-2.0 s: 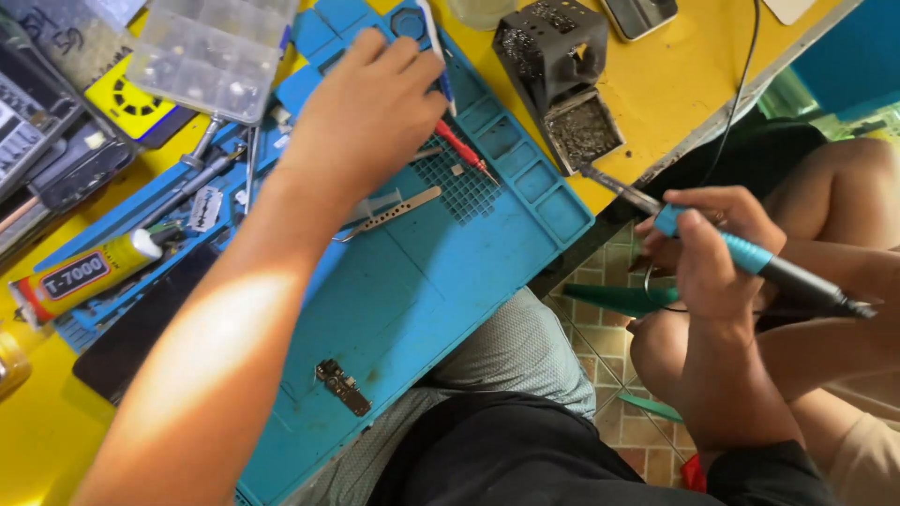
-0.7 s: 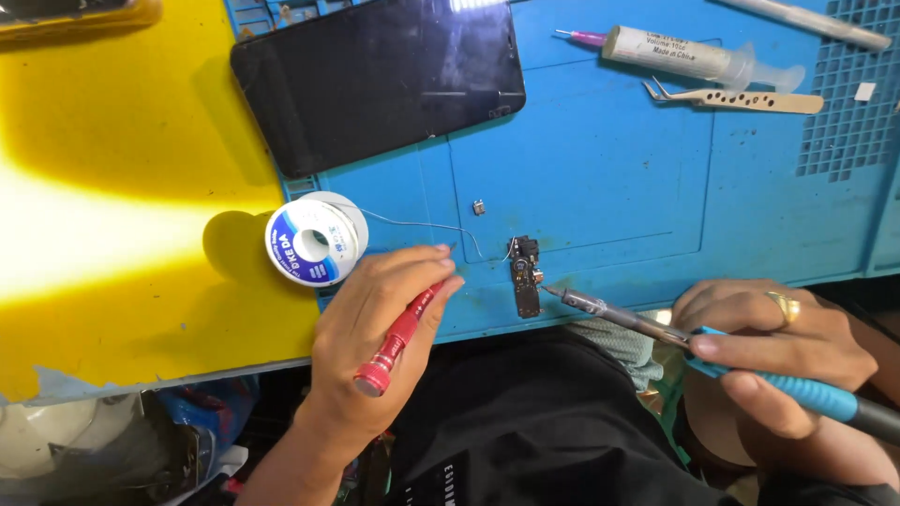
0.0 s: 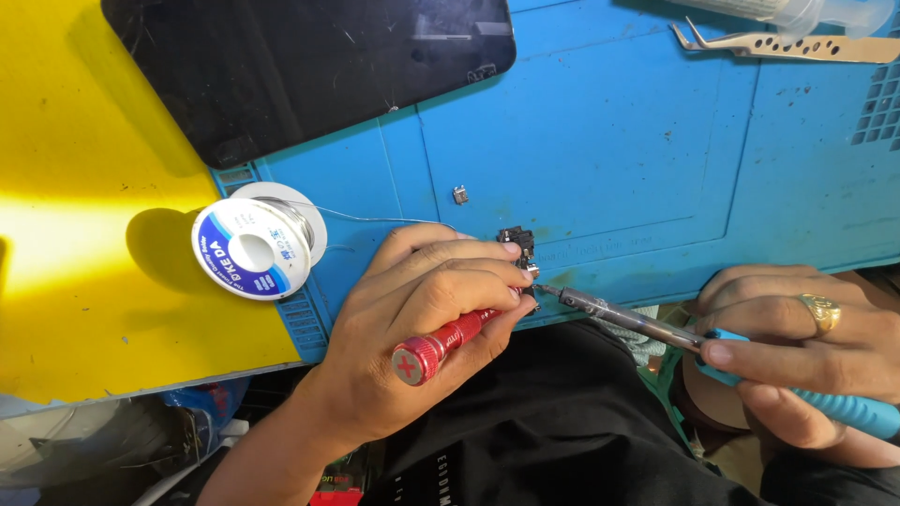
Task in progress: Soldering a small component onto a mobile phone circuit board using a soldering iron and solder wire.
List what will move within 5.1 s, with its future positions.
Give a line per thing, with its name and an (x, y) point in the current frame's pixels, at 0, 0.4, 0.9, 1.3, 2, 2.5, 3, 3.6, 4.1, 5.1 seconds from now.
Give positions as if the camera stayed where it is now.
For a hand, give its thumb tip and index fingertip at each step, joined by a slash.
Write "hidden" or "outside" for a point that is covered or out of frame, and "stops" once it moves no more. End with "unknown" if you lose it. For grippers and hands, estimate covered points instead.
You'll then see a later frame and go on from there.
blue-handled soldering iron: (731, 358) (721, 352) (715, 349) stops
red precision screwdriver: (453, 335) (448, 337) (444, 341) (442, 343) (443, 346) (443, 348) (442, 349) (442, 350) (443, 350) (436, 359)
left hand: (528, 310)/(510, 303) (522, 306)/(502, 301) (513, 307)/(499, 297) (515, 310)/(501, 295) (512, 309)/(502, 297) (511, 307)/(501, 298) (513, 309)/(500, 296) (511, 307)/(502, 295) (510, 309)/(500, 295) (510, 315)/(499, 299)
right hand: (753, 381)/(702, 360) (751, 385)/(690, 354) (738, 380)/(685, 352) (738, 380)/(683, 353) (736, 375)/(687, 355) (741, 370)/(692, 355) (741, 371)/(694, 355) (742, 369)/(689, 351) (742, 370)/(694, 353) (743, 378)/(693, 357)

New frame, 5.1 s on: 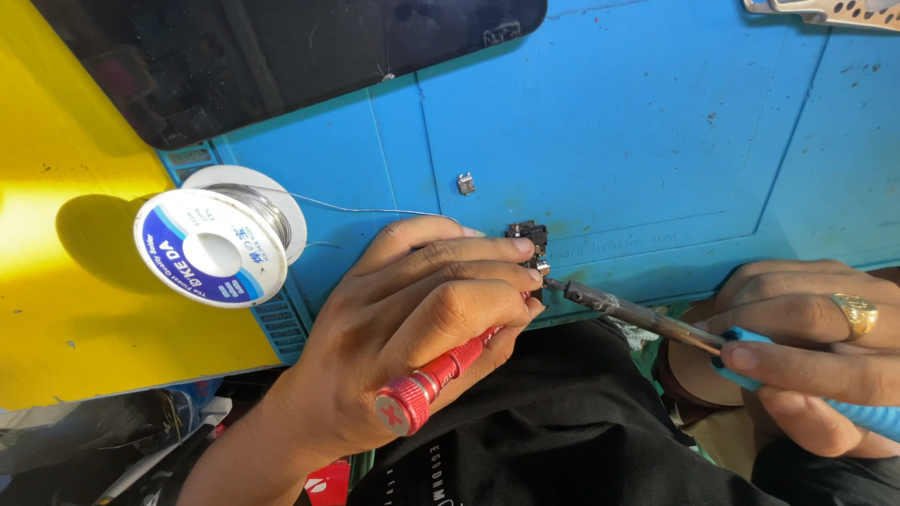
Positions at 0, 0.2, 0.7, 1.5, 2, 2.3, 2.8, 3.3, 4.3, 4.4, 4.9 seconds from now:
blue-handled soldering iron: (745, 357) (746, 356) (747, 358) (787, 377) (781, 374) (763, 367) (749, 371) (752, 371) (742, 367) stops
red precision screwdriver: (442, 370) (442, 369) (443, 369) (628, 337) (596, 247) (596, 247) (596, 247) (596, 247) (596, 247) (596, 247) (638, 274)
left hand: (531, 325)/(524, 311) (532, 328)/(524, 311) (534, 324)/(525, 311) (665, 357)/(637, 294) (556, 271)/(549, 305) (491, 282)/(497, 294) (527, 296)/(519, 312) (533, 287)/(530, 286) (522, 264)/(480, 311) (535, 255)/(497, 300) (601, 279)/(592, 301)
right hand: (778, 388)/(722, 363) (775, 383)/(726, 365) (783, 380)/(725, 362) (790, 392)/(735, 359) (785, 389)/(734, 356) (778, 391)/(719, 356) (773, 395)/(718, 373) (780, 405)/(724, 371) (770, 398)/(711, 371) (774, 405)/(714, 373) (752, 409)/(708, 369)

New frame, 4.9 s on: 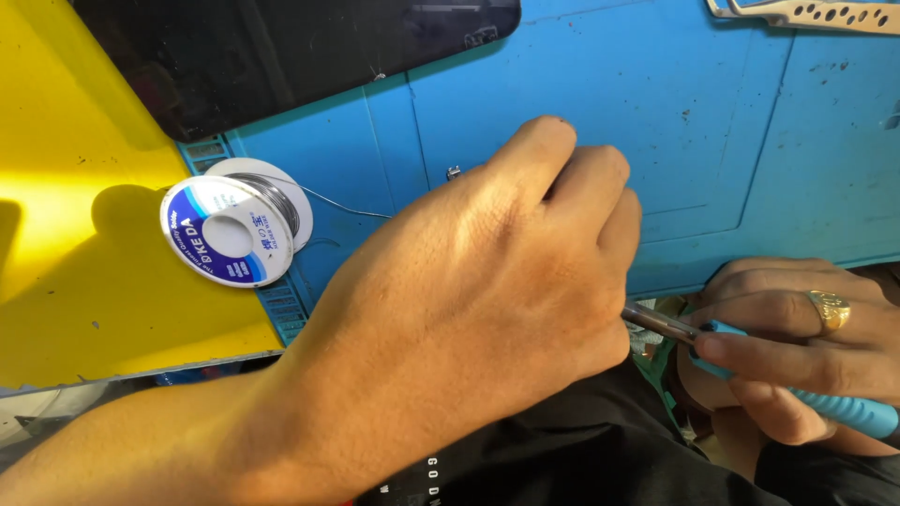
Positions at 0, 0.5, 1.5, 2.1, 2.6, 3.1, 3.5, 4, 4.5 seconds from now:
red precision screwdriver: (608, 237) (651, 263) (443, 305) (438, 311) stops
left hand: (575, 243)/(566, 262) (524, 268)/(540, 259) (512, 292)/(505, 261) (506, 287)/(501, 265) (503, 284)/(497, 269) (503, 286)/(497, 265) (502, 285)/(496, 267) (503, 284)/(496, 269) (501, 282)/(493, 277)
right hand: (738, 387)/(695, 349) (758, 400)/(695, 261) (741, 380)/(698, 347) (758, 371)/(702, 341) stops

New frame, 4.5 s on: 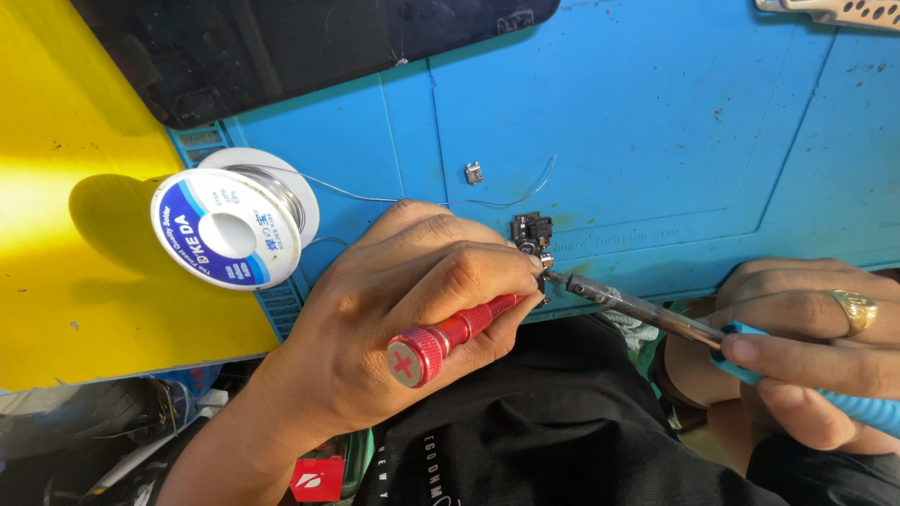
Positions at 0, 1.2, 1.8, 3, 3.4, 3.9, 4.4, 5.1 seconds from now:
blue-handled soldering iron: (745, 353) (745, 352) (793, 352) outside outside (672, 306) outside outside
red precision screwdriver: (458, 327) (458, 327) (447, 327) outside stops
small black circuit board: (534, 243) (534, 243) (534, 243) hidden (540, 287) (554, 292) (618, 417) (666, 471)
left hand: (525, 295)/(524, 293) (526, 297)/(525, 296) (527, 293)/(524, 289) (855, 197)/(813, 147) (554, 350)/(544, 359) (505, 365)/(534, 385) (572, 504)/(529, 493) outside
right hand: (777, 383)/(722, 354) (776, 382)/(721, 352) (838, 372)/(787, 352) outside (794, 399)/(840, 368) (616, 344)/(581, 256) (684, 406)/(829, 492) (715, 467)/outside

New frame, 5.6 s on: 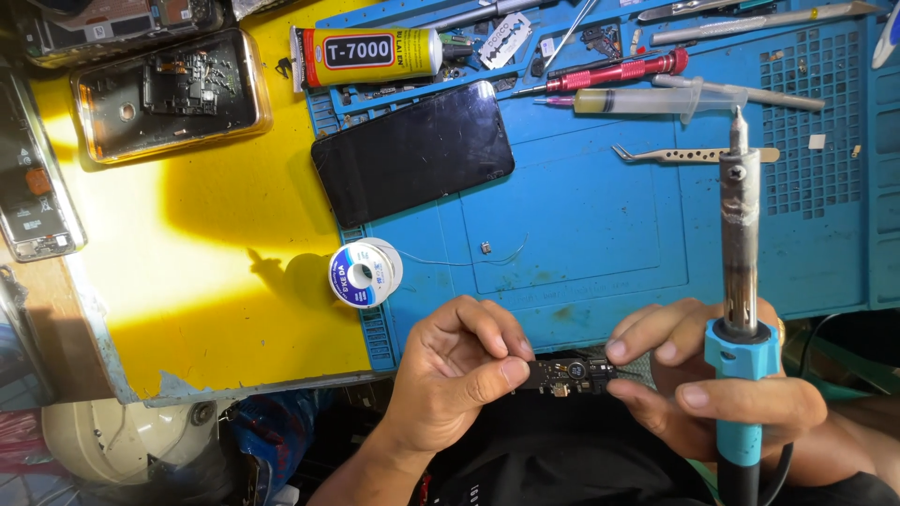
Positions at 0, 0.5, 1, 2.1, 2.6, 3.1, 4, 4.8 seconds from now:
blue-handled soldering iron: (741, 350) (758, 339) (757, 314) (672, 344) (671, 338) (745, 335) (741, 354) (665, 344)
red precision screwdriver: (605, 76) (605, 76) (605, 76) (605, 76) hidden hidden hidden (439, 325)
small black circuit board: (568, 375) (582, 370) (581, 361) (531, 311) stops
left hand: (524, 369)/(495, 356) (535, 359)/(522, 345) (529, 356)/(530, 348) (516, 264)/(542, 258) (470, 279)/(475, 284) (464, 221)/(460, 262) unknown
right hand: (621, 395)/(687, 392) (644, 374)/(720, 388) (652, 339)/(721, 361) (597, 352)/(612, 360) (703, 366)/(683, 317) (776, 352)/(750, 316) (733, 370)/(726, 321) (675, 352)/(651, 332)

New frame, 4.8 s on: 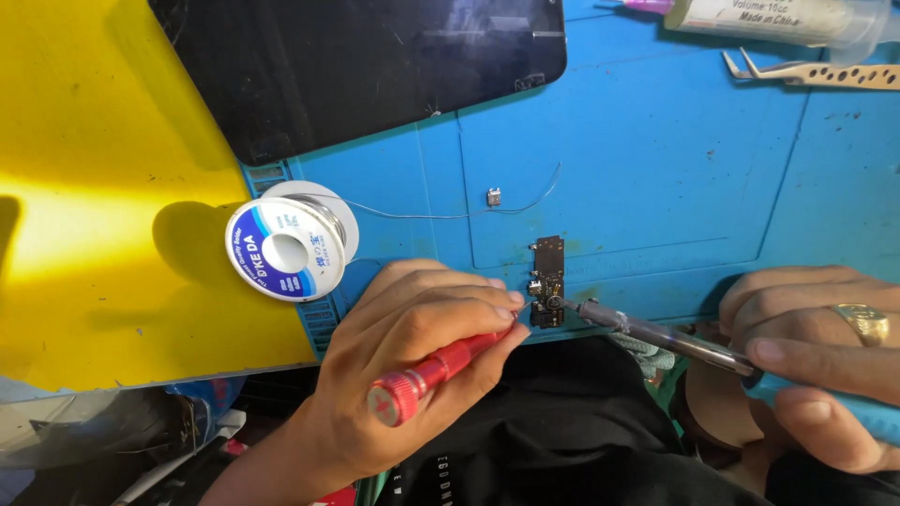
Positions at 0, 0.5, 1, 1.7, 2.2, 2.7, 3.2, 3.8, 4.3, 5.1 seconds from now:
blue-handled soldering iron: (773, 379) (834, 399) (843, 384) (793, 372) (740, 375) (733, 367) (741, 358) (744, 358) (747, 359) (807, 385)
red precision screwdriver: (447, 363) (753, 161) outside hidden hidden hidden hidden hidden hidden hidden
spool of solder wire: (291, 243) (291, 243) (291, 243) (287, 241) (283, 242) (282, 242) (281, 240) (281, 240) (284, 240) (316, 259)
left hand: (522, 342)/(499, 323) (617, 132)/(629, 196) (604, 155)/(626, 152) (505, 298)/(512, 290) (518, 309)/(516, 297) (518, 303)/(519, 298) (516, 298)/(514, 299) (514, 303)/(520, 295) (508, 332)/(508, 310) (729, 39)/(849, 34)
right hand: (791, 395)/(750, 356) (875, 405)/(832, 388) (879, 385)/(831, 357) (836, 377)/(793, 357) (771, 393)/(737, 361) (759, 386)/(720, 351) (783, 362)/(733, 326) (794, 357)/(737, 325) (772, 358)/(738, 323) (803, 361)/(761, 342)

